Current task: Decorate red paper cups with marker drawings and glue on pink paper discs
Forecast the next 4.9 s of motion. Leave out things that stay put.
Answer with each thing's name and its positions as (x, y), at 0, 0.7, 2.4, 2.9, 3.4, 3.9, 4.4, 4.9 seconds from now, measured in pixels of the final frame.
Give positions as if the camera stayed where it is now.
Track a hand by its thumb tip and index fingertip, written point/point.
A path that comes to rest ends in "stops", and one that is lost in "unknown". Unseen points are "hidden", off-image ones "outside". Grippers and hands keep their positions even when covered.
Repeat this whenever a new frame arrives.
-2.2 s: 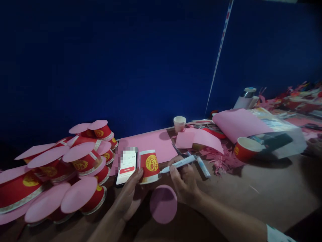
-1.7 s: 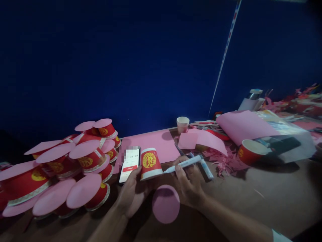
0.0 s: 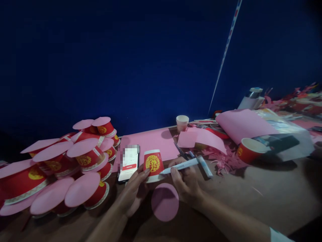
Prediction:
left hand: (151, 168)/(153, 161) (149, 168)/(153, 160) (148, 168)/(153, 161) (148, 167)/(153, 160) (146, 168)/(153, 163) (146, 165)/(151, 159) (145, 165)/(151, 160) (144, 164)/(152, 160)

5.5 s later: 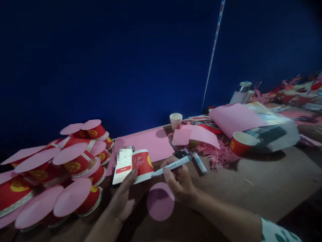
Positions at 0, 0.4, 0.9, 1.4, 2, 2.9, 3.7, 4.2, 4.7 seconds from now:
white marker pen: (173, 165) (172, 166) (171, 165) (172, 164) (173, 163) (175, 162) (173, 171) (172, 172) (172, 169)
right hand: (164, 169)/(163, 171) (165, 168)/(163, 170) (164, 170)/(162, 173) (164, 168)/(163, 171) (165, 167)/(164, 169) (169, 162)/(167, 167) (165, 175)/(163, 174) (163, 176)/(161, 175) (163, 173)/(162, 174)

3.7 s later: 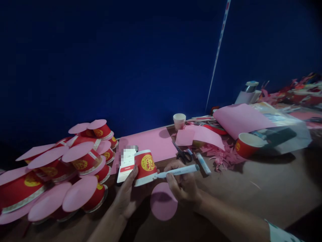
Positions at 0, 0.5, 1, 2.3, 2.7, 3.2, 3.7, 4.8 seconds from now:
white marker pen: (177, 171) (176, 173) (175, 169) (176, 168) (175, 168) (178, 164) (173, 168) (172, 163)
left hand: (140, 167)/(150, 163) (141, 167)/(149, 163) (140, 167)/(148, 161) (138, 166)/(148, 161) (138, 166)/(149, 160) (138, 166)/(147, 160) (140, 165)/(145, 157) (148, 168)/(139, 154)
right hand: (168, 175)/(166, 174) (167, 176)/(164, 175) (167, 172)/(165, 174) (168, 170)/(166, 171) (167, 171)/(165, 171) (171, 165)/(168, 169) (167, 165)/(161, 159) (166, 162)/(162, 155)

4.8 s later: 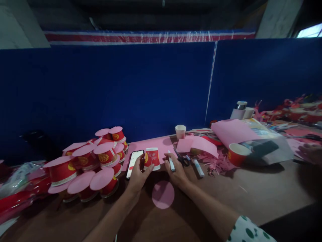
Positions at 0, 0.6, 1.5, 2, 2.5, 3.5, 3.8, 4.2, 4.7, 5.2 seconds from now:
red paper cup with gold emblem: (152, 159) (158, 168) (158, 166) (158, 167) (155, 169) (158, 170) (159, 176) (158, 176) (126, 191) (112, 202)
left hand: (153, 163)/(146, 154) (154, 176)/(154, 156) (151, 169)/(153, 165) (152, 177)/(153, 172) (152, 179)/(152, 175) (147, 177)/(140, 164) (155, 180)/(151, 161) (159, 180)/(155, 162) (125, 192)/(119, 171) (112, 202)/(106, 183)
right hand: (167, 161)/(164, 155) (165, 164)/(165, 155) (165, 165)/(167, 152) (166, 165)/(167, 152) (165, 165)/(165, 153) (163, 169)/(165, 152) (157, 177)/(159, 157) (157, 179)/(159, 157) (161, 170)/(161, 155) (161, 168)/(161, 155)

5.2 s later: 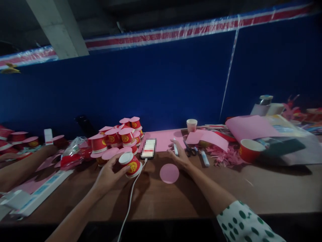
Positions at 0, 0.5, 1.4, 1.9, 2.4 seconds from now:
red paper cup with gold emblem: (130, 165) (162, 143) (169, 133) stops
white marker pen: (175, 148) (187, 143) (181, 143) (180, 139) (182, 153)
left hand: (130, 166)/(127, 154) (163, 142)/(160, 135) (170, 133)/(165, 127) (166, 167)/(170, 160) (152, 187)/(156, 178)
right hand: (169, 151)/(170, 141) (179, 142)/(185, 134) (172, 147)/(179, 135) (178, 148)/(174, 139) (184, 157)/(181, 154)

